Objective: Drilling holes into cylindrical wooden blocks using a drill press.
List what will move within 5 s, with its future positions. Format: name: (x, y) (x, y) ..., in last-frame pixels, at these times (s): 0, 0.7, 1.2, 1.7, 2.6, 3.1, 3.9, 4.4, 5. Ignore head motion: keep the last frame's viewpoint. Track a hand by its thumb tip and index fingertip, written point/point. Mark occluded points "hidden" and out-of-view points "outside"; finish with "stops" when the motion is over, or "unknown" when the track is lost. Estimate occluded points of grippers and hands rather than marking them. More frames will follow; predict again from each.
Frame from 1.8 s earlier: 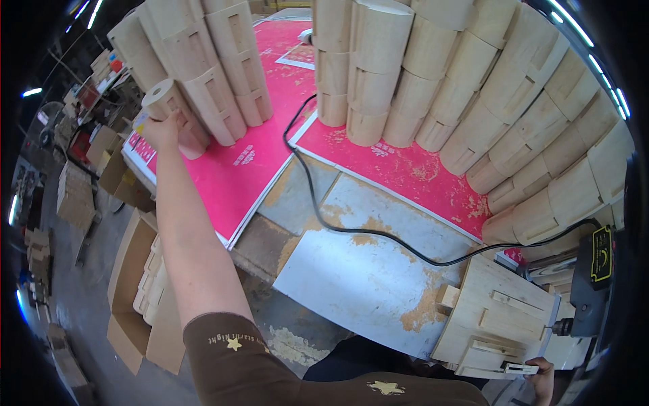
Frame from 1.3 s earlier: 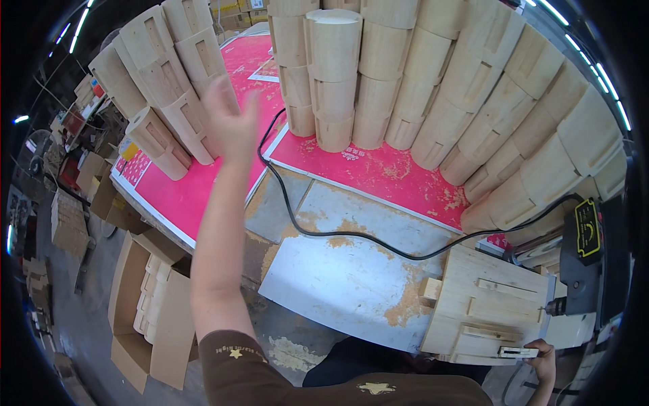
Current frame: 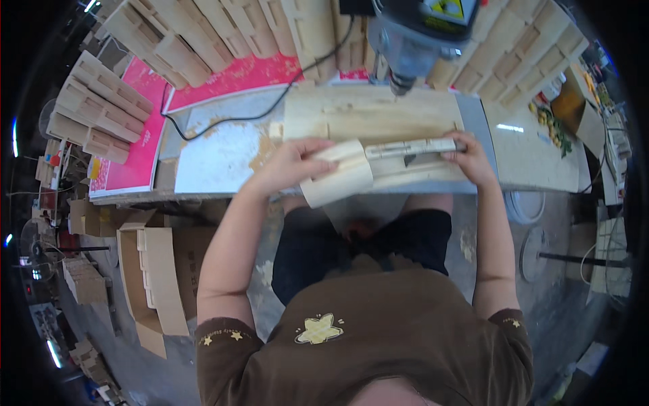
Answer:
cylindrical wooden block: (337, 174) (383, 162) (391, 140) (375, 120) (365, 126) (353, 119) (387, 124) (384, 123) (374, 119)
wooden drilling jig with slotted guide: (406, 162) (420, 163) (425, 143) (410, 127) (396, 127) (380, 116) (422, 127) (412, 125) (410, 122)
drill press feed lever with red knob: hidden hidden (479, 9) (479, 9) (461, 84) (459, 90) (495, 71) (461, 89) (484, 5)
left hand: (334, 167)/(333, 148) (358, 138)/(351, 125) (375, 173)/(361, 140) (356, 153)/(346, 121) (349, 149)/(341, 137) (339, 143)/(337, 129) (367, 148)/(356, 136) (369, 151)/(359, 135) (367, 140)/(359, 128)
right hand: (442, 157)/(441, 141) (437, 161)/(438, 143) (441, 146)/(457, 124) (446, 114)/(453, 95) (453, 107)/(455, 111) (432, 108)/(439, 104) (481, 71)/(478, 82) (436, 120)/(441, 110) (444, 2)/(448, 5)

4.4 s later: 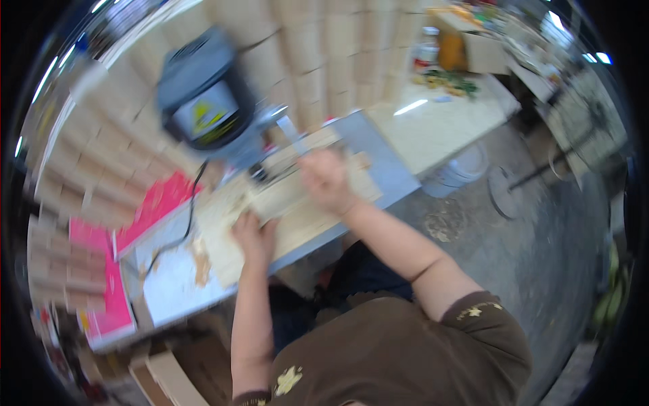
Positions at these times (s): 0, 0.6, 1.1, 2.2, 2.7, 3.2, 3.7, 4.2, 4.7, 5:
cylindrical wooden block: (275, 191) (264, 193) (237, 247) (279, 227) (274, 189) (264, 194) (263, 195) (264, 194) (267, 195) (287, 181)
wooden drilling jig with slotted guide: (300, 177) (298, 175) (296, 214) (319, 211) (304, 176) (294, 181) (294, 180) (295, 179) (297, 180) (317, 168)
drill press feed lever with red knob: (295, 139) (259, 51) (254, 62) (254, 62) (254, 62) (269, 76) (283, 88) (288, 137) (285, 89) (287, 48)
left hand: (276, 222)/(261, 213) (269, 214)/(257, 207) (233, 268)/(224, 262) (291, 261)/(258, 241) (278, 223)/(248, 203) (266, 229)/(242, 208) (264, 229)/(243, 210) (264, 229)/(243, 210) (266, 226)/(248, 210) (283, 215)/(263, 193)
right hand: (301, 173)/(298, 163) (243, 67)/(255, 61) (322, 199)/(316, 183) (332, 203)/(325, 178) (314, 173)/(307, 148) (305, 121)/(308, 76) (274, 58)/(290, 45) (308, 152)/(300, 131) (277, 63)/(287, 68) (262, 21)/(276, 31)

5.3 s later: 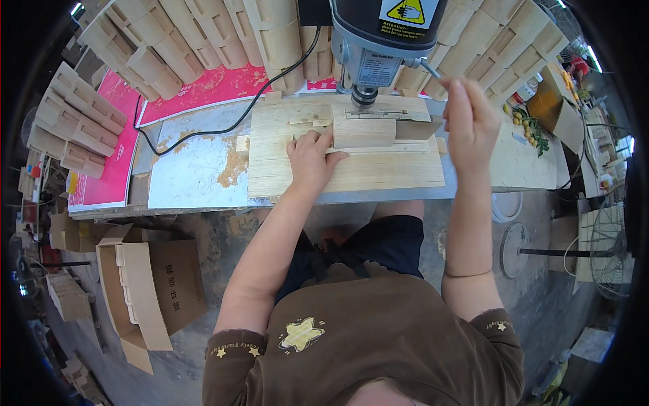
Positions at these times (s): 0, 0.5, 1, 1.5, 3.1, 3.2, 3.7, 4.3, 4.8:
cylindrical wooden block: (364, 126) (364, 126) (365, 125) (300, 168) (362, 146) (360, 130) (340, 127) stops
wooden drilling jig with slotted guide: (400, 130) (398, 131) (400, 129) (378, 182) (398, 153) (393, 137) (377, 130) stops
drill press feed lever with red knob: (435, 72) (424, 87) (449, 3) (454, 3) hidden hidden hidden (438, 74) (426, 84)
left hand: (342, 157)/(335, 125) (342, 154)/(334, 125) (349, 153)/(338, 129) (277, 189)/(271, 170) (345, 190)/(328, 155) (346, 170)/(327, 134) (325, 158)/(312, 127) stops
right hand: (448, 83)/(443, 90) (425, 111)/(421, 104) (440, 7)/(431, 8) (411, 178)/(409, 162) (411, 157)/(413, 138) (408, 138)/(411, 117) (442, 61)/(456, 37) (455, 77)/(451, 75) (424, 113)/(422, 98)

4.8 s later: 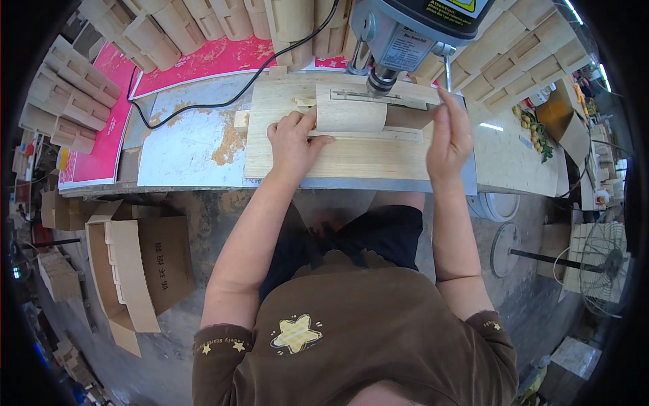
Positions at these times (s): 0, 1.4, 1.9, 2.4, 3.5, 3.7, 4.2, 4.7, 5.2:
cylindrical wooden block: (351, 109) (375, 109) (373, 109) (230, 163) (141, 168) (146, 170) (59, 151) (43, 126) (44, 125)
wooden drilling jig with slotted guide: (390, 117) (412, 119) (410, 117) (377, 205) (374, 159) (378, 158) (390, 170) (398, 183) (402, 189)
drill press feed lever with red knob: (448, 75) (462, 70) outside stops
left hand: (328, 140)/(320, 108) (347, 140)/(342, 109) (356, 134)/(345, 111) (217, 156)/(218, 149) (173, 166)/(147, 164) (180, 170)/(145, 175) (83, 152)/(66, 162) (52, 122)/(43, 143) (70, 103)/(55, 120)
right hand: (444, 105)/(444, 89) (472, 87)/(464, 80) (447, 57)/(443, 40) (413, 176)/(410, 170) (422, 167)/(421, 153) (425, 169)/(426, 154) (438, 182)/(434, 165) (443, 190)/(436, 180) (445, 202)/(441, 184)

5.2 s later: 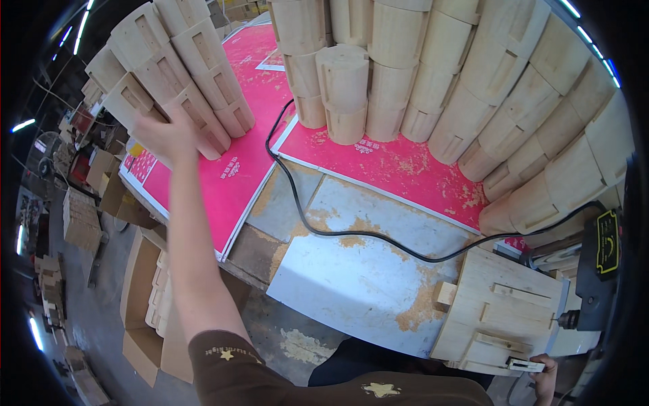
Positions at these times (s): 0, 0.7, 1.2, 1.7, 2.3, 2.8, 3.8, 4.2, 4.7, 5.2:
cylindrical wooden block: (343, 76) (343, 81) (489, 361) (502, 360) (524, 356) (528, 317) (519, 307) (520, 309) (520, 308) (533, 312)
wooden drilling jig with slotted guide: (506, 358) (497, 351) (503, 347) (513, 342) (522, 337) (533, 309) (529, 304) (530, 306) (529, 306) (541, 310)
drill press feed lever with red knob: hidden hidden hidden hidden hidden hidden hidden (606, 313) (583, 309) hidden
left hand: (179, 98)/(147, 107) (361, 102)/(314, 89) (464, 337)/(464, 311) (501, 330)/(486, 316) (493, 360)/(498, 336) (491, 328)/(504, 300) (481, 317)/(491, 294) (482, 318)/(492, 296) (483, 318)/(492, 295) (497, 319)/(501, 303)
right hand: (530, 376)/(533, 362) (521, 371)/(527, 358) (529, 357)/(534, 343) (534, 343)/(539, 332) (531, 338)/(542, 327) (538, 307)/(550, 296) unknown

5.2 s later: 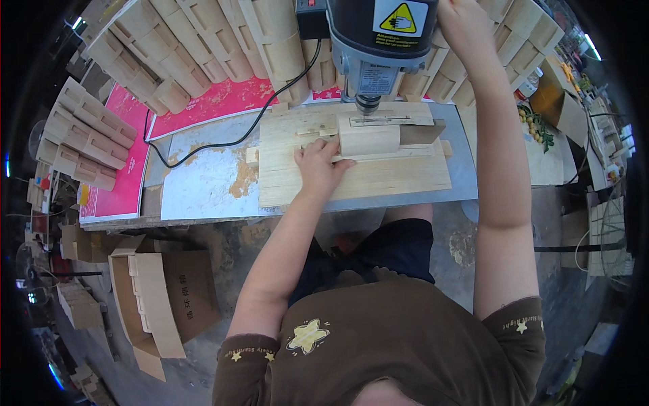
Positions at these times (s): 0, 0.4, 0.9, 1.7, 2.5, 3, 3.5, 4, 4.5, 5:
cylindrical wooden block: (369, 134) (367, 135) (370, 133) (370, 134) (316, 193) (360, 164) (347, 134) stops
wooden drilling jig with slotted guide: (404, 135) (402, 135) (403, 134) (405, 134) (372, 189) (396, 170) (383, 137) stops
drill press feed lever with red knob: (441, 12) (436, 67) (423, 92) (443, 10) (443, 10) (443, 10) (443, 10) (442, 22) (427, 88) (438, 65)
left hand: (349, 163)/(338, 146) (350, 166)/(340, 140) (350, 163)/(340, 145) (355, 159)/(344, 140) (294, 177)/(293, 197) (355, 204)/(327, 163) (334, 168)/(319, 138) (333, 168)/(322, 139) stops
right hand: outside/(438, 7) (450, 53)/(451, 65) (415, 124)/(414, 119) (410, 121)/(411, 107) (409, 180)/(409, 164) (413, 170)/(415, 147) (396, 133)/(399, 105) outside/(437, 2) (428, 114)/(425, 109) (449, 50)/(445, 52)

